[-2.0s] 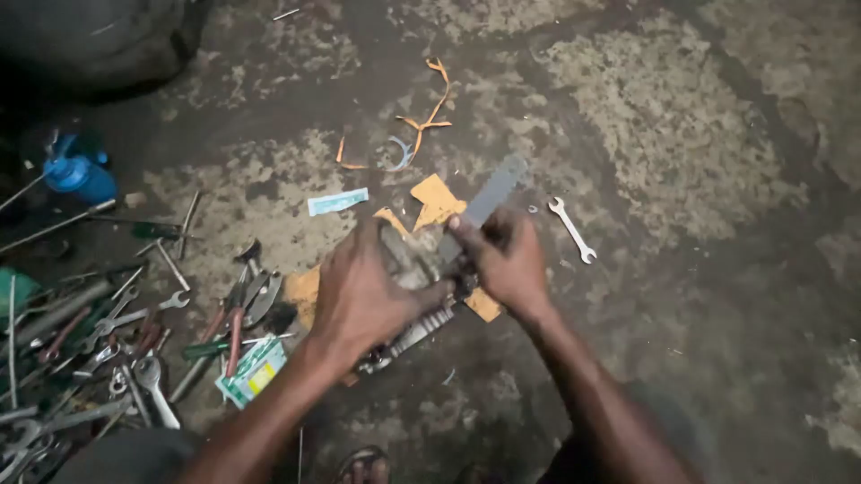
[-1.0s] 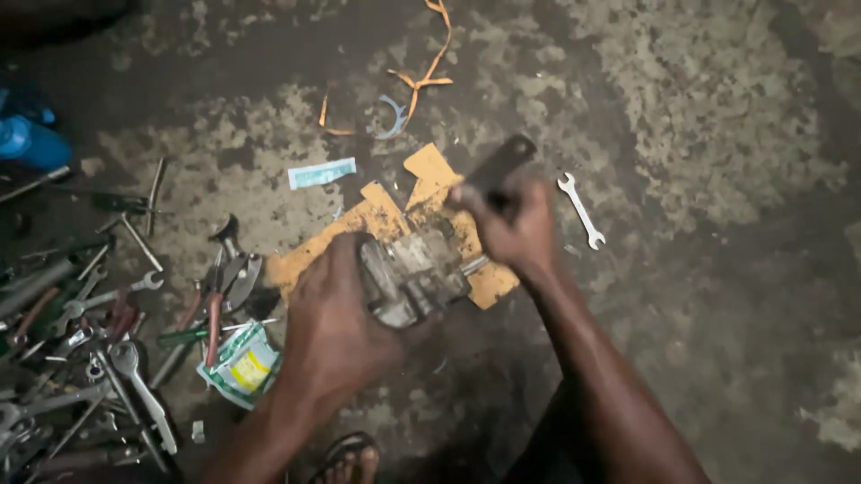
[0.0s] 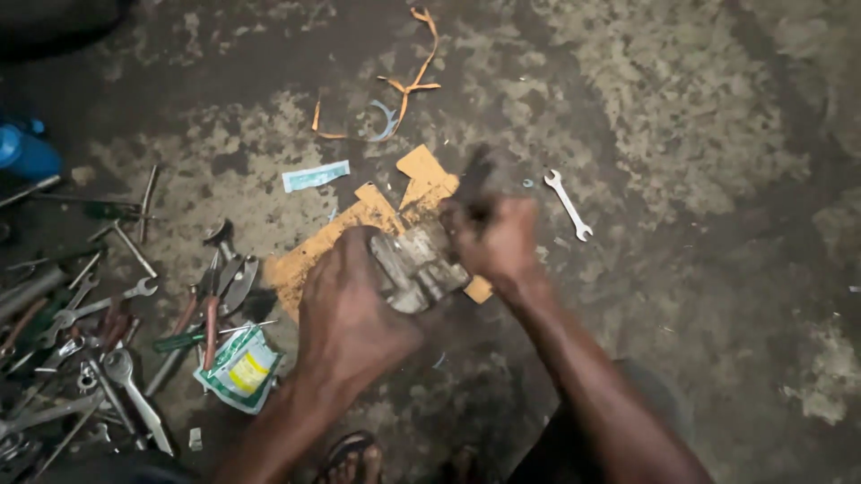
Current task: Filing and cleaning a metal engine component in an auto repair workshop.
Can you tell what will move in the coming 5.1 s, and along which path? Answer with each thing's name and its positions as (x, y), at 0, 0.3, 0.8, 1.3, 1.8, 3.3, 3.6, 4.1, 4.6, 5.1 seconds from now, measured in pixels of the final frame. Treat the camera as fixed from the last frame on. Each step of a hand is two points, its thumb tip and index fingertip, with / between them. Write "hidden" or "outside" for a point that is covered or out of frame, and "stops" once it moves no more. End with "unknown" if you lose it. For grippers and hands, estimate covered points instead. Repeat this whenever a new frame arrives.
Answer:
metal engine casing with long studs: (406, 272) (410, 274) (407, 267) (405, 276) (407, 272) (413, 287) (404, 304) (405, 313) stops
flat dark steel blade: (474, 179) (516, 165) (469, 184) (479, 188) (472, 189) (460, 250) (460, 250) hidden hidden hidden
silver double open-end wrench: (568, 204) (568, 204) (568, 204) (568, 204) (568, 204) (553, 236) (562, 159) (494, 240) (493, 198) (509, 161)
left hand: (446, 301)/(364, 224) (450, 303)/(369, 230) (440, 306)/(371, 239) (444, 304)/(370, 239) (444, 300)/(374, 239) (437, 303)/(368, 228) (440, 298)/(361, 204) (438, 298)/(369, 221) (439, 296)/(369, 216) (439, 300)/(363, 210)
right hand: (453, 202)/(466, 209) (474, 176)/(485, 177) (452, 206)/(466, 205) (480, 197)/(497, 180) (471, 169)/(472, 171) (560, 256)/(572, 245) (573, 192)/(567, 202) (535, 253)/(529, 240) (525, 239)/(520, 202) (530, 235)/(522, 201)

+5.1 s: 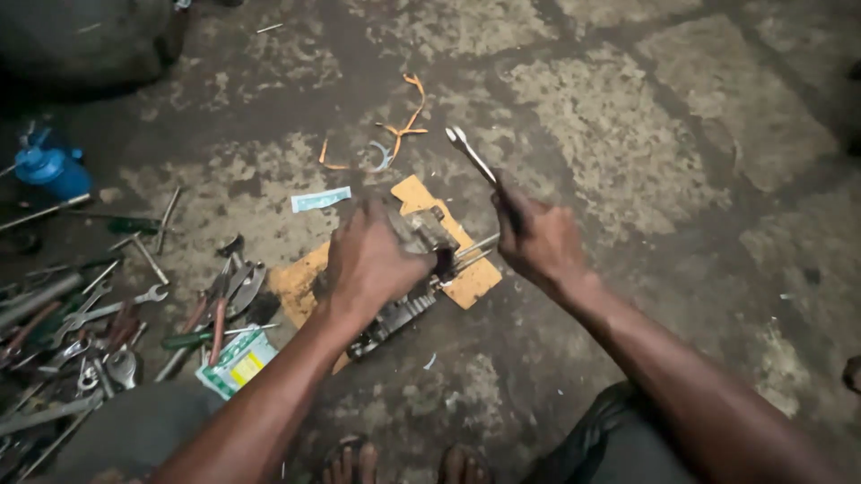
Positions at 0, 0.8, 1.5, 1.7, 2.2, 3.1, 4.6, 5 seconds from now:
metal engine casing with long studs: (400, 280) (402, 283) (403, 281) (400, 280) (395, 280) (399, 281) (372, 269) (370, 261)
silver double open-end wrench: (479, 163) (471, 196) (465, 222) (472, 182) (459, 204) (461, 180) (490, 226) (443, 247)
left hand: (429, 264)/(367, 195) (435, 261)/(369, 193) (433, 262)/(365, 189) (434, 263)/(366, 193) (433, 265)/(364, 193) (436, 265)/(367, 192) (378, 243)/(365, 203) (364, 231)/(355, 188)
right hand: (498, 217)/(490, 190) (493, 241)/(477, 211) (494, 225)/(480, 197) (488, 223)/(479, 208) (482, 232)/(465, 216) (485, 213)/(475, 194) (514, 260)/(511, 230) (480, 266)/(472, 231)

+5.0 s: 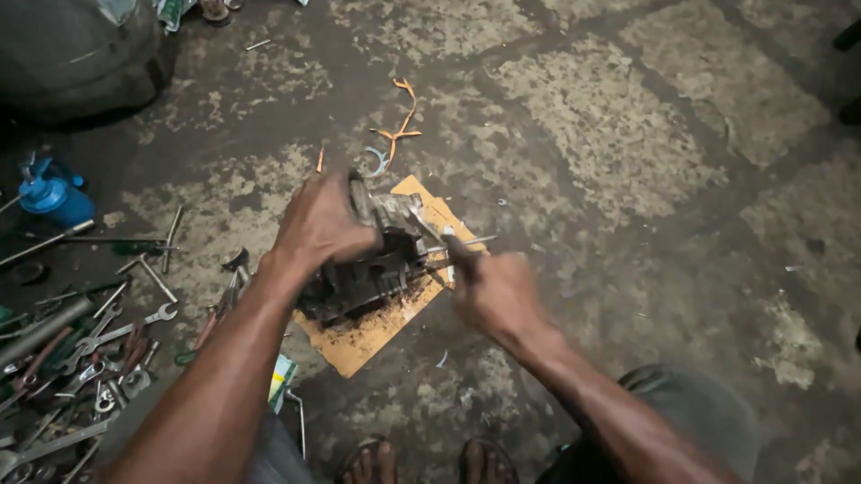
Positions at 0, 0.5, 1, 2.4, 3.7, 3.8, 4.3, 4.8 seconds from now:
flat dark steel blade: (449, 255) (449, 255) (449, 255) (449, 255) (460, 290) (461, 293) (470, 294) (461, 256)
silver double open-end wrench: (436, 234) (461, 207) (470, 192) (482, 202) (524, 329) stops
left hand: (361, 226)/(351, 187) (363, 228)/(352, 190) (364, 230)/(349, 187) (373, 238)/(351, 183) (372, 218)/(359, 160) (373, 220)/(359, 160) (364, 225)/(351, 164) (360, 225)/(348, 158)
right hand: (473, 249)/(462, 217) (474, 249)/(470, 206) (476, 244)/(471, 208) (475, 246)/(465, 244) (485, 292)/(491, 296) (495, 291)/(505, 291) (482, 307)/(493, 305) (521, 284)/(521, 283)

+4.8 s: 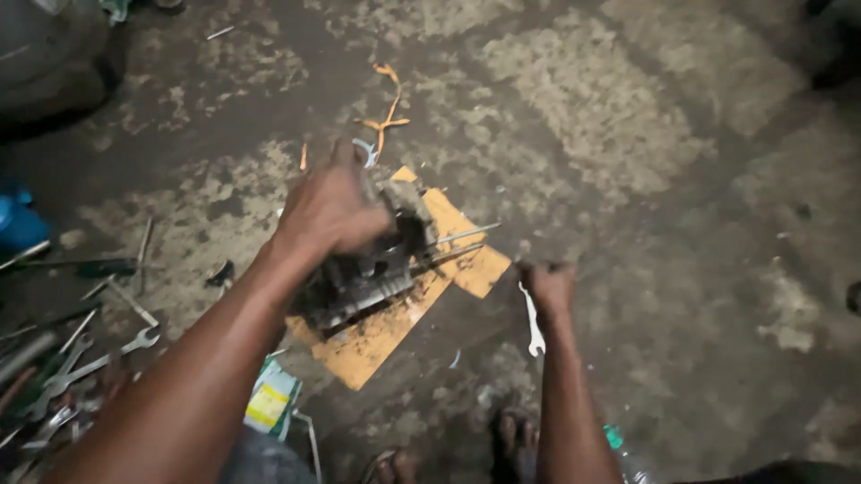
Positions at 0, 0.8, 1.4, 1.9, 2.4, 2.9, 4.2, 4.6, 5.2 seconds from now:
metal engine casing with long studs: (367, 259) (377, 224) (380, 220) (384, 223) (387, 227) stops
flat dark steel blade: (464, 240) (440, 146) (466, 108) (467, 110) (443, 124) (441, 128) (418, 133) (416, 145) (445, 138)
left hand: (365, 218)/(341, 145) (367, 230)/(335, 145) (367, 228)/(338, 144) (376, 225)/(343, 155) (375, 224)/(343, 154) (376, 223)/(346, 163) (380, 222)/(355, 165) (385, 221)/(348, 151) (385, 221)/(349, 148)
right hand: (528, 262)/(527, 261) (437, 149)/(437, 135) (447, 126)/(444, 125) (443, 130)/(442, 135) (436, 149)/(445, 157) (435, 156)/(435, 156) (421, 167)/(428, 165) (428, 177)/(438, 172) (434, 168)/(437, 170)

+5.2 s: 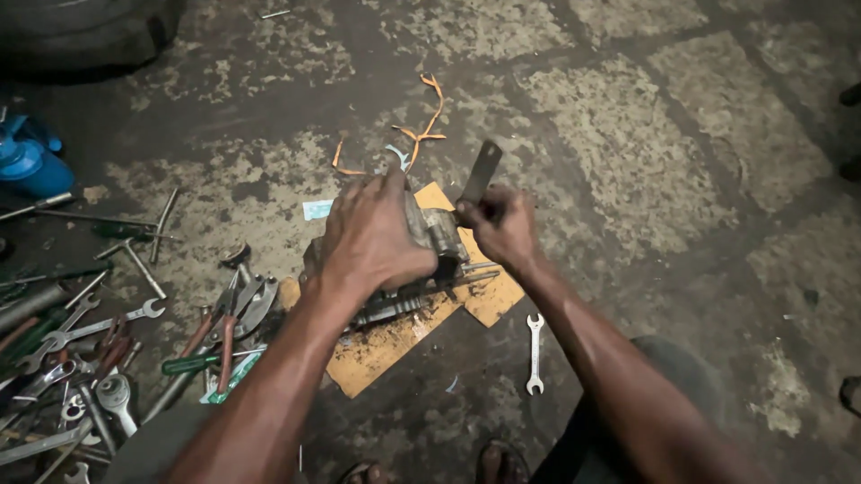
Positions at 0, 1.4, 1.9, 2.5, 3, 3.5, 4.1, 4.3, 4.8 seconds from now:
metal engine casing with long studs: (404, 262) (403, 264) (408, 267) (402, 269) (401, 274) (385, 271) (409, 300) (389, 290) (336, 284)
flat dark steel blade: (479, 177) (467, 169) (520, 142) (493, 157) (543, 141) (592, 111) (634, 131) (548, 160) (401, 241)
left hand: (409, 253)/(386, 173) (394, 262)/(380, 183) (402, 258)/(388, 184) (384, 265)/(378, 189) (412, 293)/(423, 183) (443, 290)/(430, 233) (365, 316)/(365, 211) (332, 316)/(326, 239) (331, 304)/(299, 227)
right hand: (463, 205)/(464, 206) (460, 197)/(464, 185) (487, 180)/(495, 168) (463, 194)/(470, 187) (507, 170)/(514, 176) (542, 156)/(556, 159) (566, 171)/(572, 170) (494, 195)/(501, 193) (365, 251)/(373, 260)

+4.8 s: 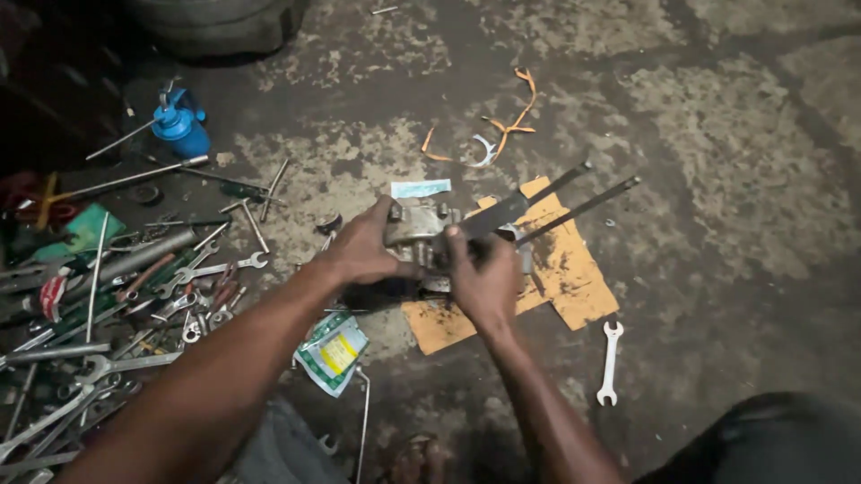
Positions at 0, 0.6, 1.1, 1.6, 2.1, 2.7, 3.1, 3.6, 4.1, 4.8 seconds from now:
metal engine casing with long studs: (421, 258) (415, 261) (414, 257) (413, 259) (415, 261) (410, 268) (409, 268) (413, 267) (409, 259) (410, 272)
flat dark steel blade: (487, 222) (441, 199) (428, 174) (429, 173) (421, 189) (412, 189) (416, 200) (451, 197) (451, 200) (426, 200)
left hand: (415, 275)/(394, 204) (408, 234)/(407, 216) (408, 239)/(407, 218) (407, 236)/(406, 209) (407, 237)/(405, 210) (394, 237)/(403, 206) (404, 237)/(403, 206) (407, 243)/(408, 215) (399, 222)/(403, 210) (393, 221)/(393, 218)
right hand: (452, 227)/(458, 239) (420, 208)/(433, 208) (419, 195)/(425, 193) (413, 197)/(419, 186) (413, 204)/(409, 197) (411, 205)/(410, 197) (412, 210)/(414, 202) (417, 212)/(430, 218) (417, 207)/(428, 212) (405, 215)/(421, 216)

